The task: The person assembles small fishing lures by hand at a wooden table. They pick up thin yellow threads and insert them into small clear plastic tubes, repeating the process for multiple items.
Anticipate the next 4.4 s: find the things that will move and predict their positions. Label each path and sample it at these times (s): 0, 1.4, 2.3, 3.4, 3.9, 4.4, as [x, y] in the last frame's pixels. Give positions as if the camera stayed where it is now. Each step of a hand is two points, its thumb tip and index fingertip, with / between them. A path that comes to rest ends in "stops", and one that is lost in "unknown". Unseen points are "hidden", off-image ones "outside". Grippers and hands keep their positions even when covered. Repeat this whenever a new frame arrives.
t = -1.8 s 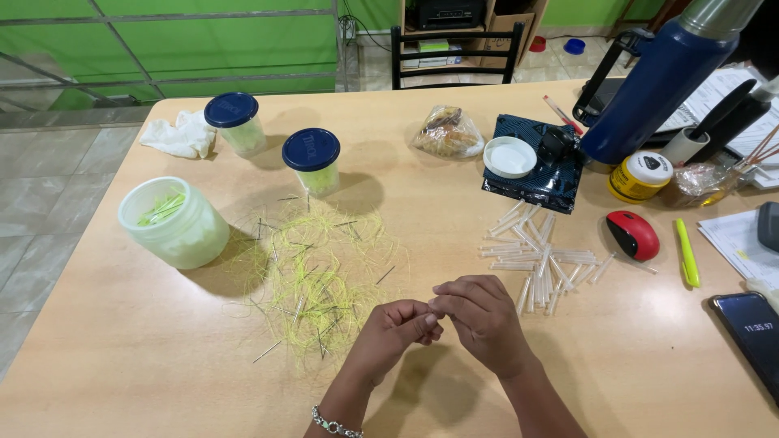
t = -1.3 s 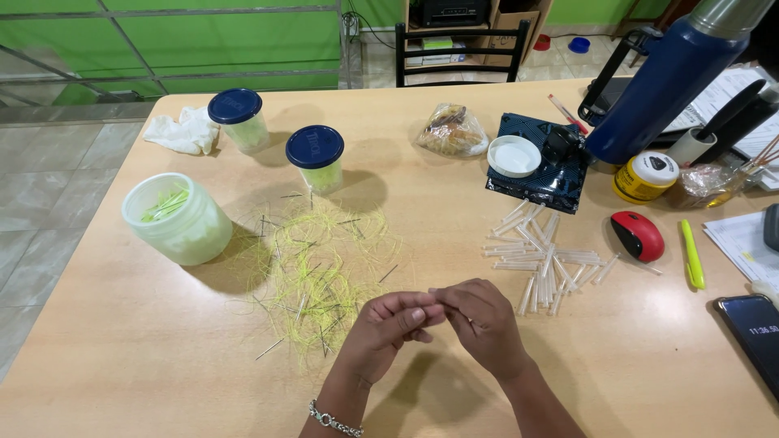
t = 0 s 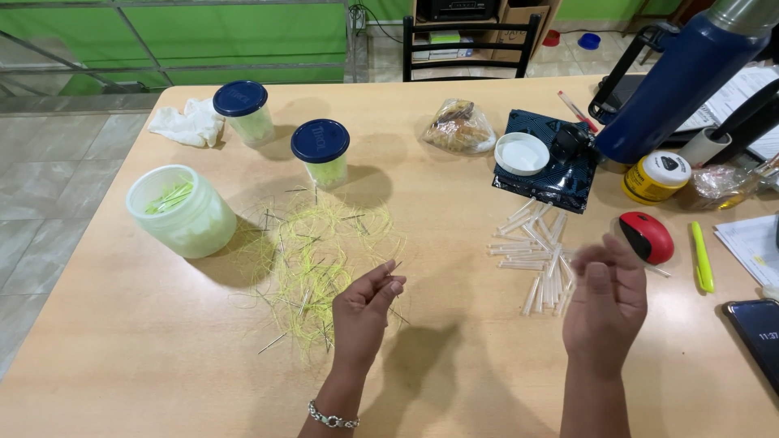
needle with yellow thread: [394, 269] [436, 328] [437, 298] [441, 304] [439, 318] [416, 297]
left hand: [399, 285]/[396, 264] [436, 338]/[451, 320] [428, 305]/[440, 290] [436, 315]/[442, 300] [438, 327]/[448, 311] [425, 308]/[421, 280]
right hand: [583, 266]/[598, 242] [449, 317]/[442, 312] [462, 313]/[460, 318] [454, 311]/[447, 302] [455, 307]/[451, 298] [441, 322]/[444, 314]

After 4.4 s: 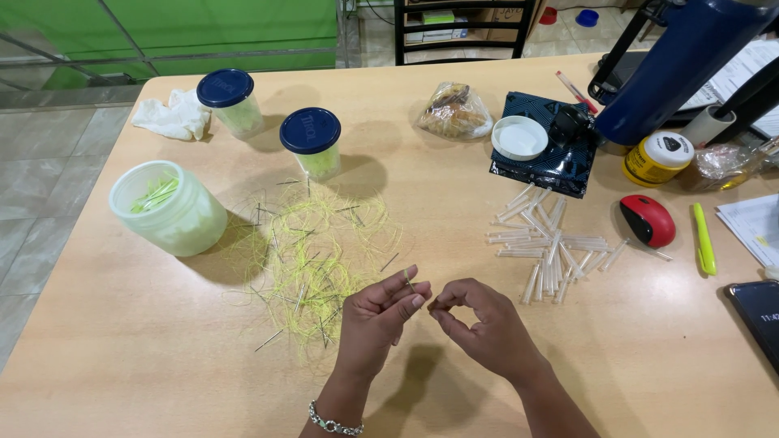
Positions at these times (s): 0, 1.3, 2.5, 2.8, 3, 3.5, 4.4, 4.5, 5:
needle with yellow thread: [413, 288] [436, 309] [434, 289] [450, 329] [442, 321] [423, 299] [437, 294] [431, 296] [435, 313]
left hand: [422, 300]/[417, 271] [439, 321]/[446, 306] [427, 305]/[437, 287] [450, 342]/[460, 325] [443, 338]/[454, 315] [429, 316]/[433, 289] [433, 308]/[440, 289] [434, 306]/[438, 292] [437, 324]/[426, 300]
right hand: [438, 314]/[441, 305] [455, 297]/[443, 288] [452, 288]/[447, 297] [468, 284]/[464, 282] [465, 285]/[463, 282] [449, 296]/[445, 294] [459, 295]/[456, 292] [478, 285]/[472, 277] [451, 315]/[434, 295]

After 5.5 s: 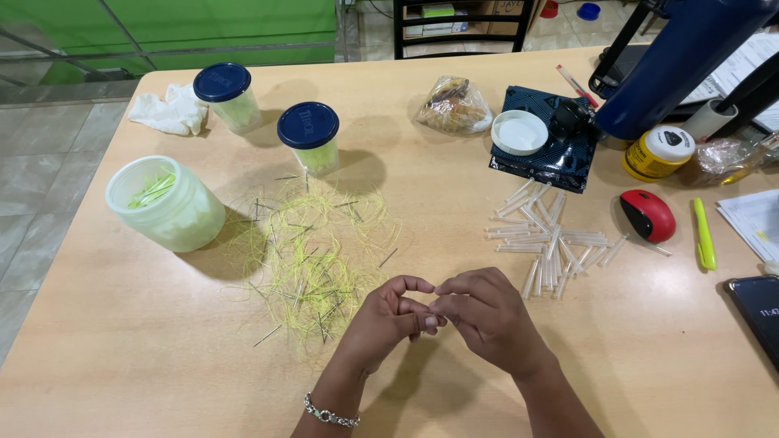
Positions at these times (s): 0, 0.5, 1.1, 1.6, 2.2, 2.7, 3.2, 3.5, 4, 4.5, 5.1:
needle with yellow thread: [433, 310] [433, 318] [436, 320] [440, 295] [436, 298] [435, 296] [427, 300] [429, 297] [429, 293] [419, 299] [443, 294]
left hand: [434, 321]/[430, 292] [433, 319]/[438, 301] [436, 324]/[433, 291] [438, 301]/[442, 294] [438, 300]/[435, 302] [430, 295]/[431, 310] [432, 298]/[435, 313] [431, 295]/[437, 299] [426, 294]/[433, 296] [419, 304]/[422, 298] [441, 292]/[437, 304]
right hand: [441, 305]/[435, 309] [446, 304]/[436, 311] [441, 318]/[429, 316] [453, 291]/[446, 289] [450, 292]/[443, 291] [446, 292]/[440, 289] [429, 315]/[413, 278] [439, 309]/[417, 279] [429, 306]/[422, 280] [434, 303]/[419, 291] [457, 294]/[451, 290]

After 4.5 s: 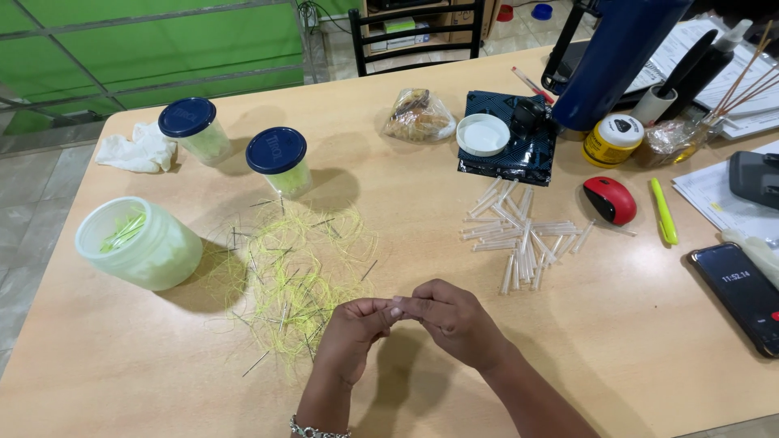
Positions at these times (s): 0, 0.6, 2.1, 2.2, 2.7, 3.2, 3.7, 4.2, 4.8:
needle with yellow thread: [399, 307] [422, 299] [441, 251] [427, 249] [411, 252] [433, 248] [425, 251] [421, 258] [418, 265]
small clear plastic tube: hidden hidden [409, 252] [397, 248] [382, 249] [404, 254] [411, 257] [412, 260] [412, 267]
left hand: [401, 312]/[404, 306] [421, 297]/[419, 309] [435, 256]/[440, 255] [422, 250]/[430, 251] [409, 248]/[400, 268] [398, 263]/[415, 236] [405, 267]/[422, 238] [405, 267]/[420, 244] [395, 276]/[415, 258]
right hand: [414, 309]/[397, 299] [436, 297]/[429, 294] [455, 251]/[447, 246] [437, 248]/[431, 244] [423, 249]/[416, 243] [445, 241]/[440, 238] [441, 245]/[434, 241] [439, 247]/[431, 244] [425, 268]/[416, 249]

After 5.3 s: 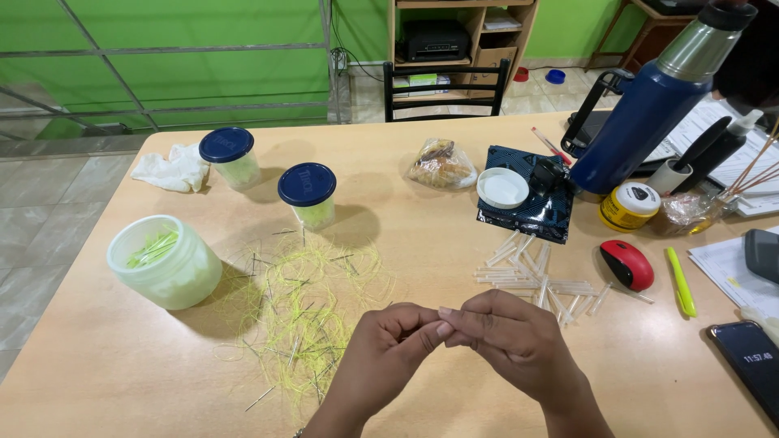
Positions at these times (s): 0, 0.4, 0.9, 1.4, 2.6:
needle with yellow thread: [443, 321] [436, 324] [438, 326] [441, 327] [451, 305]
small clear plastic tube: [431, 322] [426, 325] [426, 326] [432, 329] [447, 307]
left hand: [451, 327]/[458, 329] [443, 330]/[450, 332] [442, 327]/[441, 335] [452, 332]/[455, 336] [438, 317]/[456, 297]
right hand: [451, 335]/[442, 312] [453, 334]/[440, 311] [454, 343]/[445, 310] [456, 342]/[447, 320] [455, 308]/[461, 294]

